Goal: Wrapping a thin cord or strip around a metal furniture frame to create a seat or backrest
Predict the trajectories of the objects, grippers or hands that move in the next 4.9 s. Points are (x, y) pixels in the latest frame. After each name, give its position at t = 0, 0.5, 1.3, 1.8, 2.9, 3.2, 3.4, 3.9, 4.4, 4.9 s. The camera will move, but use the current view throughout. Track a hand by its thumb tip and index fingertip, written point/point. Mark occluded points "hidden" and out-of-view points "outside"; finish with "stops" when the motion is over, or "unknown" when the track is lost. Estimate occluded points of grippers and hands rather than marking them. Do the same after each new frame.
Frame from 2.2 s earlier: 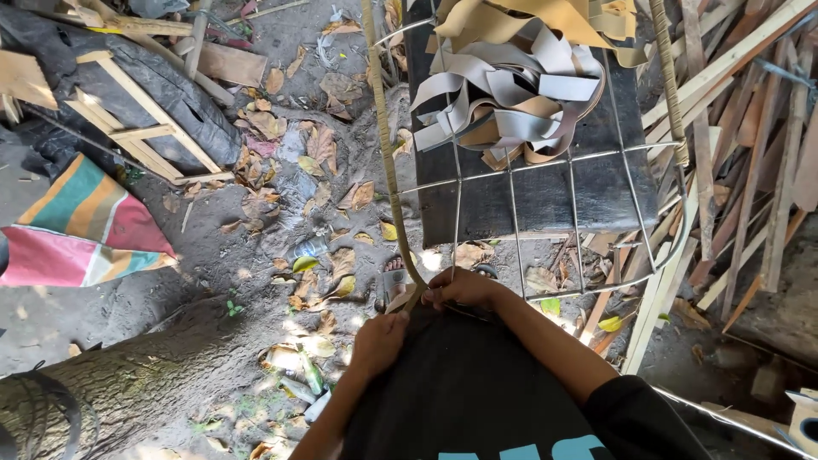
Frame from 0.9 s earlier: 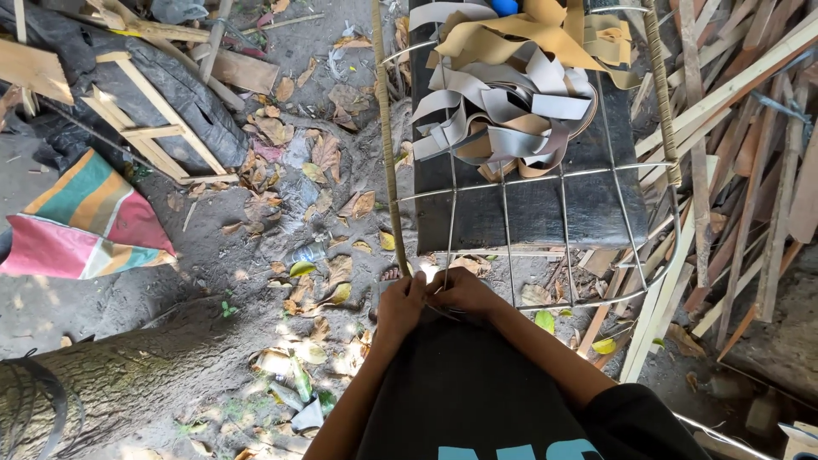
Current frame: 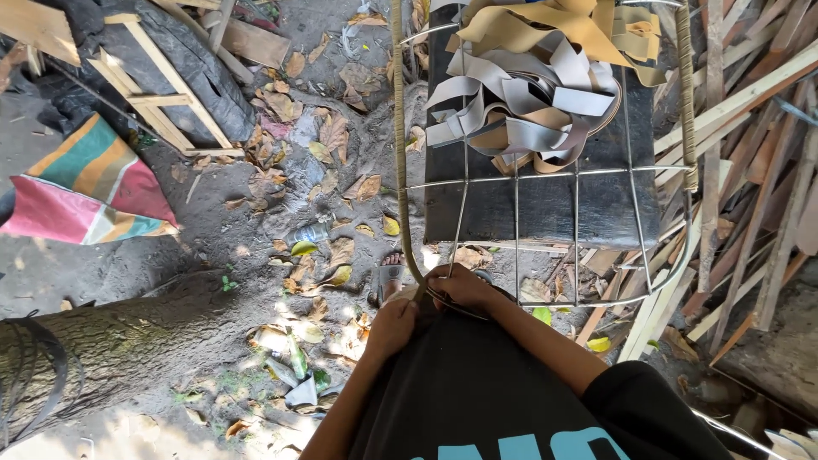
long mustard-tan strip: (550, 17) (550, 17) (550, 17) (581, 20) (386, 171) (351, 272) (356, 291) (400, 302) (425, 285) (427, 289)
left hand: (417, 303)/(418, 316) (418, 285)/(407, 281) (405, 183)/(404, 188) (585, 58)/(604, 48) (418, 162)/(386, 116) (338, 252)/(344, 250) (376, 284)/(389, 281) (437, 316)/(430, 294) (433, 279)/(424, 285) (431, 283)/(429, 290)

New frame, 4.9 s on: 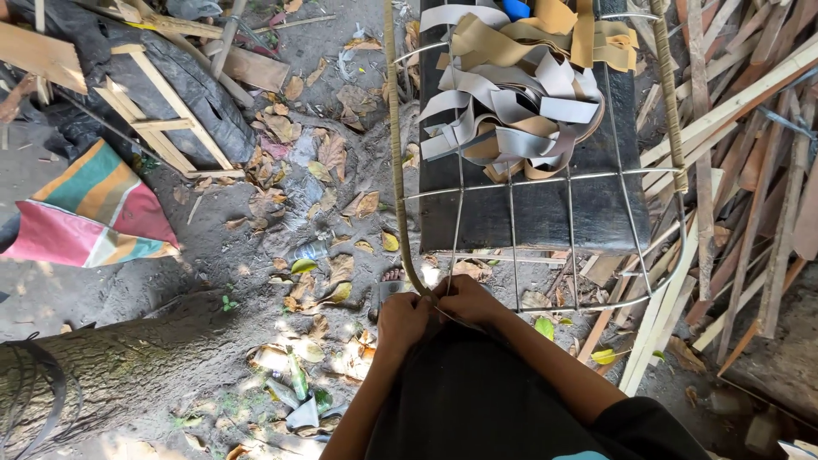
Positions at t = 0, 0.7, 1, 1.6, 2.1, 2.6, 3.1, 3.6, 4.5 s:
long mustard-tan strip: (426, 304) (395, 324) (429, 288) (420, 287) (405, 292) (305, 319) (422, 300) (411, 306) (429, 290)
left hand: (429, 298)/(428, 305) (394, 331)/(387, 354) (425, 282)/(420, 291) (431, 286)/(415, 291) (417, 297)/(421, 302) (295, 334)/(282, 313) (428, 268)/(418, 285) (423, 313)/(417, 336) (440, 286)/(440, 282)
right hand: (437, 304)/(434, 301) (427, 299)/(430, 298) (431, 300)/(435, 300) (428, 302)/(425, 296) (435, 300)/(431, 300) (437, 299)/(434, 298) (439, 296)/(434, 293) (438, 299)/(430, 294) (438, 297)/(434, 281)

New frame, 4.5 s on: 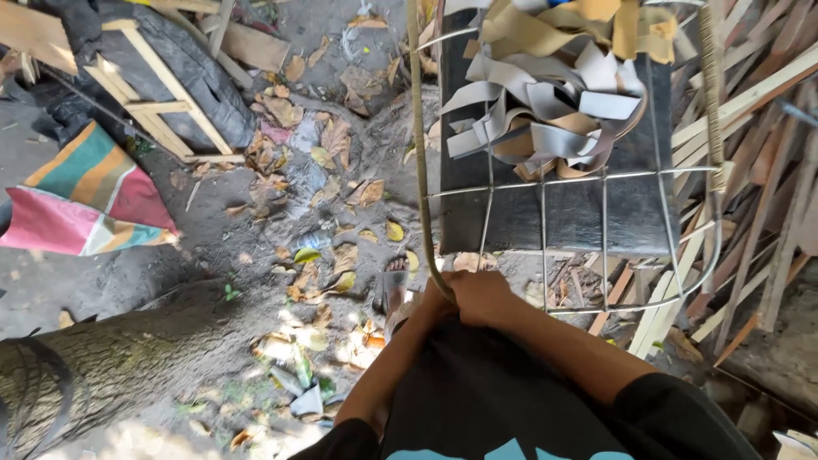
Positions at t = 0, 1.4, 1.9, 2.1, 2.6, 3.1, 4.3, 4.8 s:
long mustard-tan strip: (446, 291) (454, 318) (457, 335) (459, 322) (462, 321) (464, 283) (447, 326) (469, 292)
left hand: (457, 287)/(457, 282) (450, 300)/(445, 313) (448, 324)/(451, 343) (466, 327)/(465, 353) (451, 328)/(458, 310) (471, 266)/(470, 258) (441, 338)/(442, 362) (478, 283)/(476, 286)
right hand: (460, 302)/(454, 284) (480, 315)/(486, 297) (463, 307)/(464, 307) (460, 320)/(462, 318) (464, 311)/(478, 310) (473, 292)/(474, 285) (458, 306)/(481, 322) (467, 307)/(479, 309)

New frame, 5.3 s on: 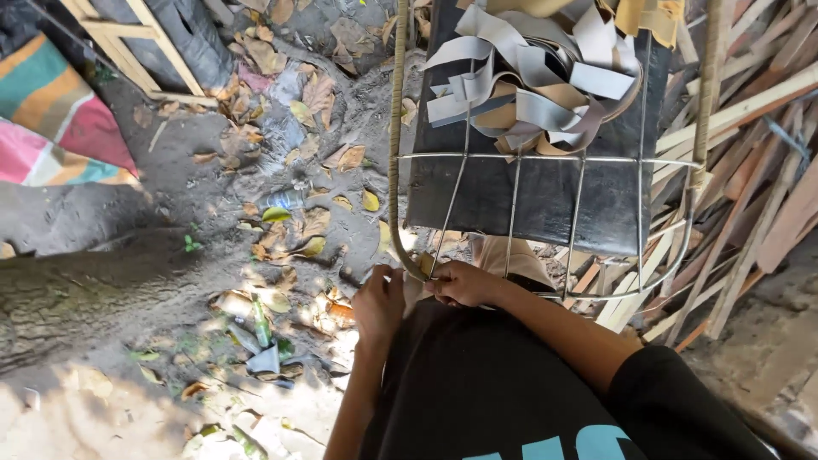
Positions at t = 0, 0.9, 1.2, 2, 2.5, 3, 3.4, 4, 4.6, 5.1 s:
long mustard-tan strip: (421, 270) (417, 318) (428, 293) (428, 265) (425, 291) (418, 331) (429, 269) (440, 287) (418, 303) (440, 271)
left hand: (402, 274)/(396, 278) (402, 331)/(401, 370) (428, 276)/(428, 287) (430, 267)/(422, 253) (423, 279)/(436, 319) (410, 354)/(412, 392) (441, 244)/(441, 252) (417, 284)/(438, 300) (410, 322)/(413, 346) (431, 270)/(435, 262)
right hand: (424, 286)/(438, 297) (424, 288)/(428, 296) (423, 285)/(438, 295) (427, 284)/(433, 291) (430, 287)/(424, 272) (429, 289)/(427, 279) (435, 268)/(434, 267) (442, 325)/(440, 307) (431, 291)/(436, 277) (446, 260)/(434, 241)

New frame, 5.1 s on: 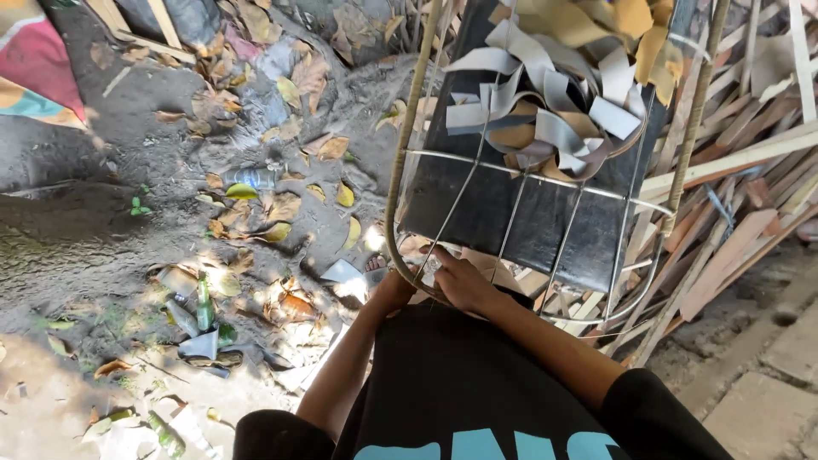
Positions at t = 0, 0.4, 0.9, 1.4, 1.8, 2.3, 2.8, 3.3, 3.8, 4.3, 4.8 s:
long mustard-tan strip: (422, 281) (424, 272) (417, 323) (406, 353) (426, 360) (437, 339) (410, 320) (431, 288) (432, 280) (459, 327) (424, 294)
left hand: (409, 278)/(413, 271) (423, 271)/(416, 267) (423, 291)/(425, 300) (422, 287)/(419, 301) (429, 285)/(438, 300) (429, 296)/(437, 309) (403, 343)/(407, 378) (448, 233)/(442, 239) (411, 302)/(408, 311) (448, 292)/(453, 333) (431, 282)/(435, 294)
right hand: (436, 272)/(424, 252) (432, 283)/(432, 271) (406, 369)/(421, 365) (476, 270)/(483, 281) (454, 296)/(443, 296) (451, 292)/(439, 290) (456, 294)/(440, 289) (451, 293)/(432, 277) (452, 294)/(434, 285) (455, 292)/(436, 281) (456, 292)/(441, 287)

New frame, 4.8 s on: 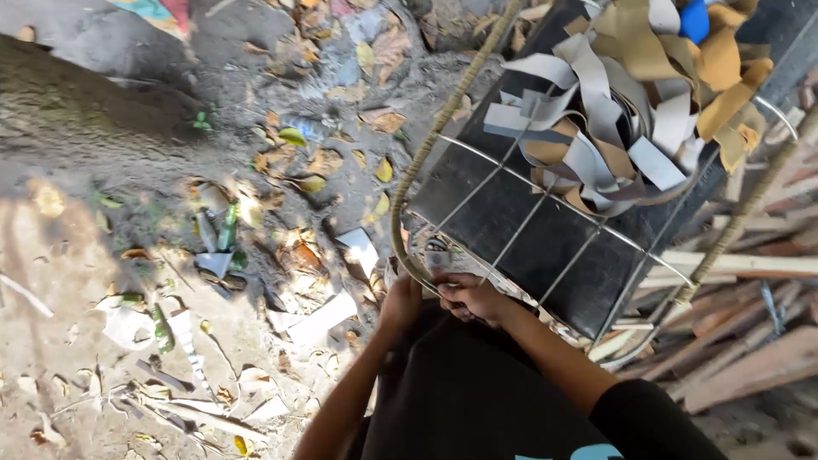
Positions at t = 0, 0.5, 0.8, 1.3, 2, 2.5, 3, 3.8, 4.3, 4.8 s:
long mustard-tan strip: (412, 281) (432, 262) (429, 265) (434, 270) (419, 285) (407, 288) (422, 272) (429, 280) (429, 288) (419, 275)
left hand: (421, 272)/(423, 285) (426, 251)/(425, 248) (424, 269)/(414, 268) (434, 268)/(423, 286) (412, 299)/(414, 319) (418, 302)/(413, 314) (422, 281)/(428, 266) (418, 274)/(412, 291) (433, 293)/(436, 311) (427, 299)/(416, 296)

